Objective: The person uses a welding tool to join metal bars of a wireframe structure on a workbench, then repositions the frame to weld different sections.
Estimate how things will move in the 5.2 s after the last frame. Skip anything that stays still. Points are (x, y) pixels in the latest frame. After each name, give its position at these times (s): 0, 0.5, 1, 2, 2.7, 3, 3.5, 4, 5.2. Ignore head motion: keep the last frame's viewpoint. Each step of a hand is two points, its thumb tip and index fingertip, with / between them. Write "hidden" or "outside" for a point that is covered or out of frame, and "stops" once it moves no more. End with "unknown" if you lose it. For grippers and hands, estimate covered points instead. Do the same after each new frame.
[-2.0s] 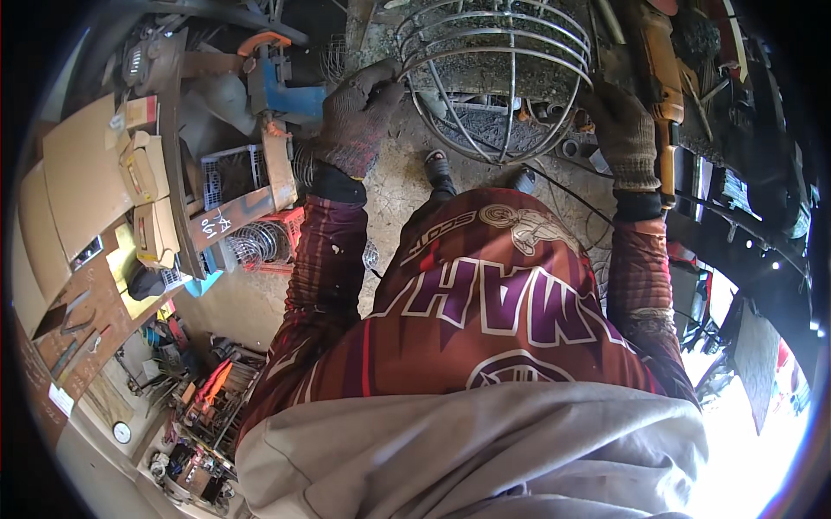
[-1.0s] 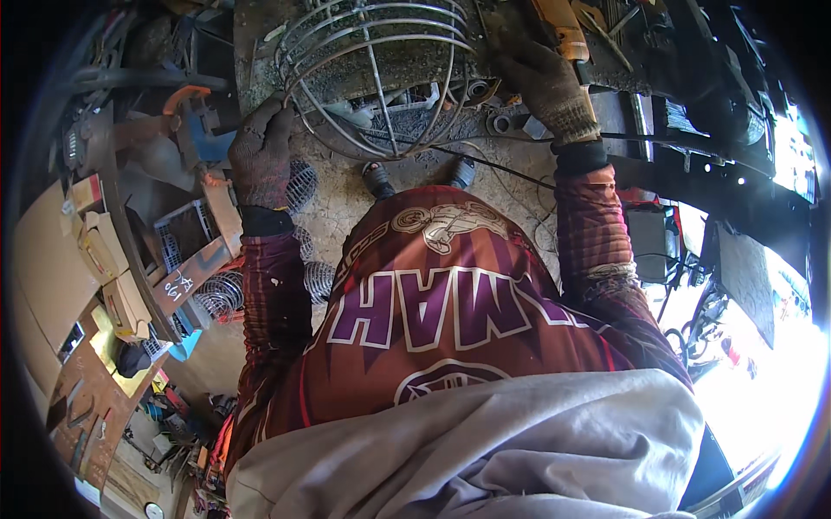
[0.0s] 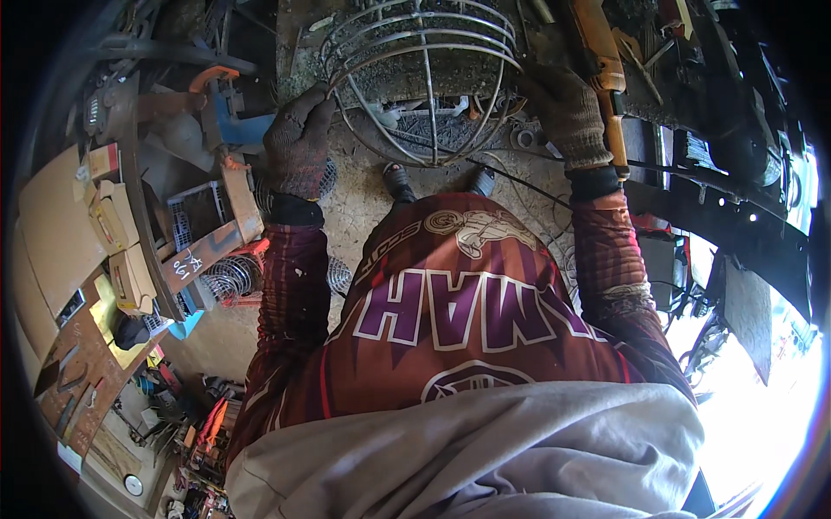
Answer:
right hand: (519, 82)/(524, 69) (524, 85)/(527, 72) (526, 89)/(528, 73) (524, 92)/(526, 75) stops

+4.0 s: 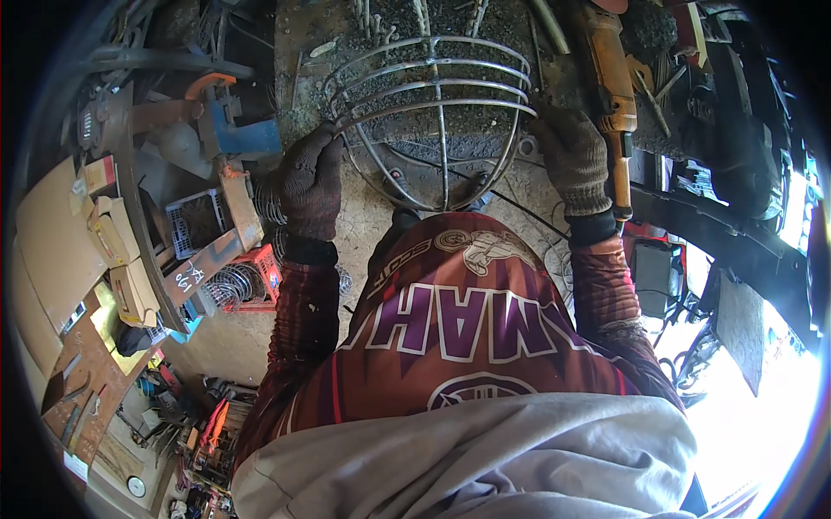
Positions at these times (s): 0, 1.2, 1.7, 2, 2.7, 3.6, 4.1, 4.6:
curved metal wire face guard: (438, 117) (437, 113) (436, 113) (436, 113) (435, 111) (411, 96) (429, 107) (437, 105)
welding torch with cable: hidden hidden hidden hidden hidden (724, 183) (751, 182) (775, 184)
left hand: (337, 144)/(331, 131) (335, 143)/(328, 129) (335, 141)/(329, 128) (336, 141)/(328, 128) (336, 140)/(329, 128) (321, 137)/(317, 121) (333, 142)/(326, 127) (339, 136)/(330, 121)
right hand: (532, 126)/(536, 106) (535, 131)/(535, 110) (533, 126)/(537, 111) (532, 124)/(537, 108) (616, 148)/(618, 133) (718, 192)/(714, 204) (730, 220)/(739, 215) (740, 229)/(760, 214)

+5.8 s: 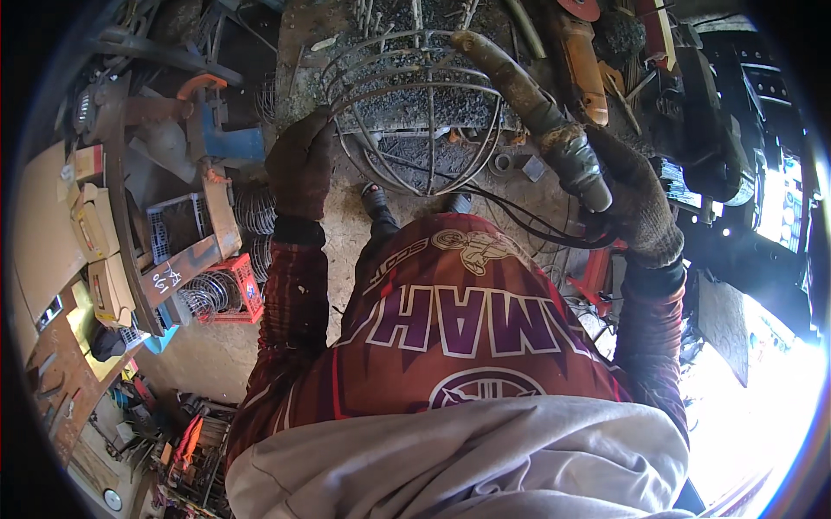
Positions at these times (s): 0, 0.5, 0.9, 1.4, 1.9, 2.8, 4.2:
welding torch with cable: (545, 119) (540, 121) (539, 122) (543, 121) (571, 106) (529, 71) (546, 126)
right hand: (577, 204)/(568, 121) (571, 209)/(560, 131) (571, 175)/(566, 122) (570, 186)/(568, 123) (564, 183)/(565, 127) (520, 126)/(525, 87) (571, 169)/(563, 136)

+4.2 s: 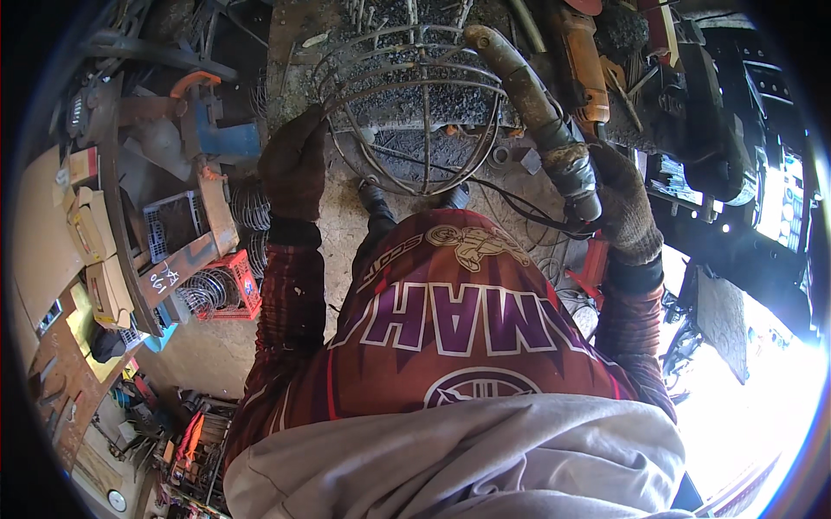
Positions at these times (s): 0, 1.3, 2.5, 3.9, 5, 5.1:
welding torch with cable: (547, 123) (534, 128) (529, 128) (525, 132) stops
right hand: (572, 169)/(563, 134) (562, 170)/(556, 135) (557, 159)/(552, 128) (551, 168)/(549, 125) stops

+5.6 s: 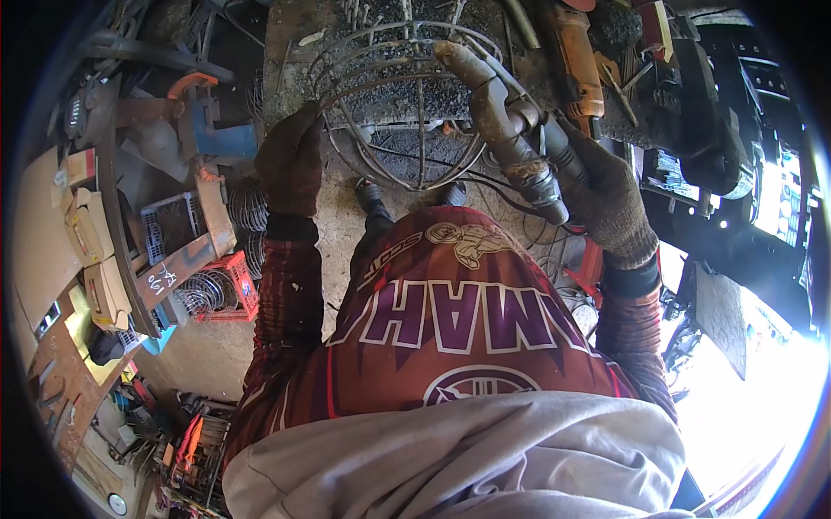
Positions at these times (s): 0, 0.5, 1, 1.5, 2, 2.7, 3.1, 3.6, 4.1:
welding torch with cable: (510, 130) (505, 130) (504, 130) (502, 130) (501, 130) (576, 99) (593, 102) (519, 55) (516, 45)
right hand: (542, 173)/(549, 122) (547, 173)/(553, 120) (548, 175)/(553, 122) (548, 176)/(556, 122) (549, 178)/(550, 123) (581, 162)/(580, 124) (593, 170)/(577, 146) (527, 93)/(534, 60) (543, 77)/(547, 46)

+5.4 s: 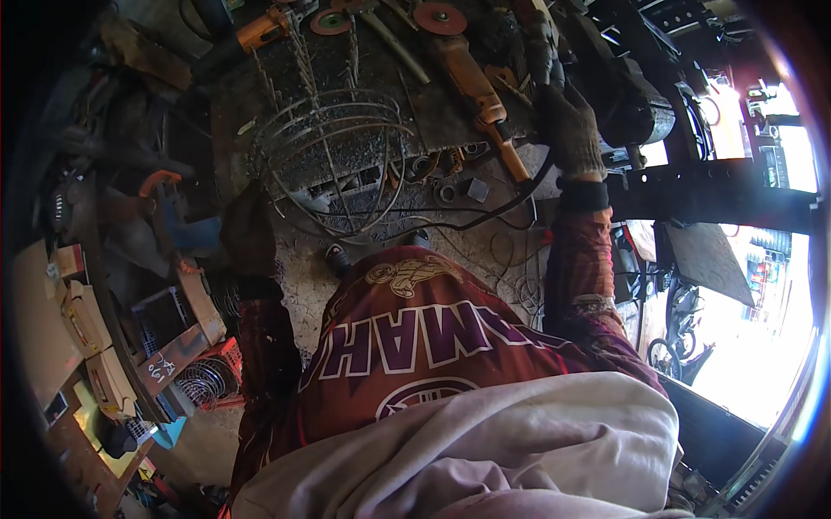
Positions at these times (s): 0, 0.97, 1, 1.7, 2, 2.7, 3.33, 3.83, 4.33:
welding torch with cable: (544, 62) (521, 41) (522, 43) (522, 49) (523, 49) (553, 54) (542, 94) (468, 125) (557, 55)
right hand: (541, 92)/(540, 89) (533, 97)/(524, 74) (533, 95)/(526, 73) (523, 79)/(545, 71) (517, 81)/(541, 75) (553, 94)/(534, 87) (552, 135)/(544, 118) (483, 167)/(476, 146) (564, 88)/(576, 64)

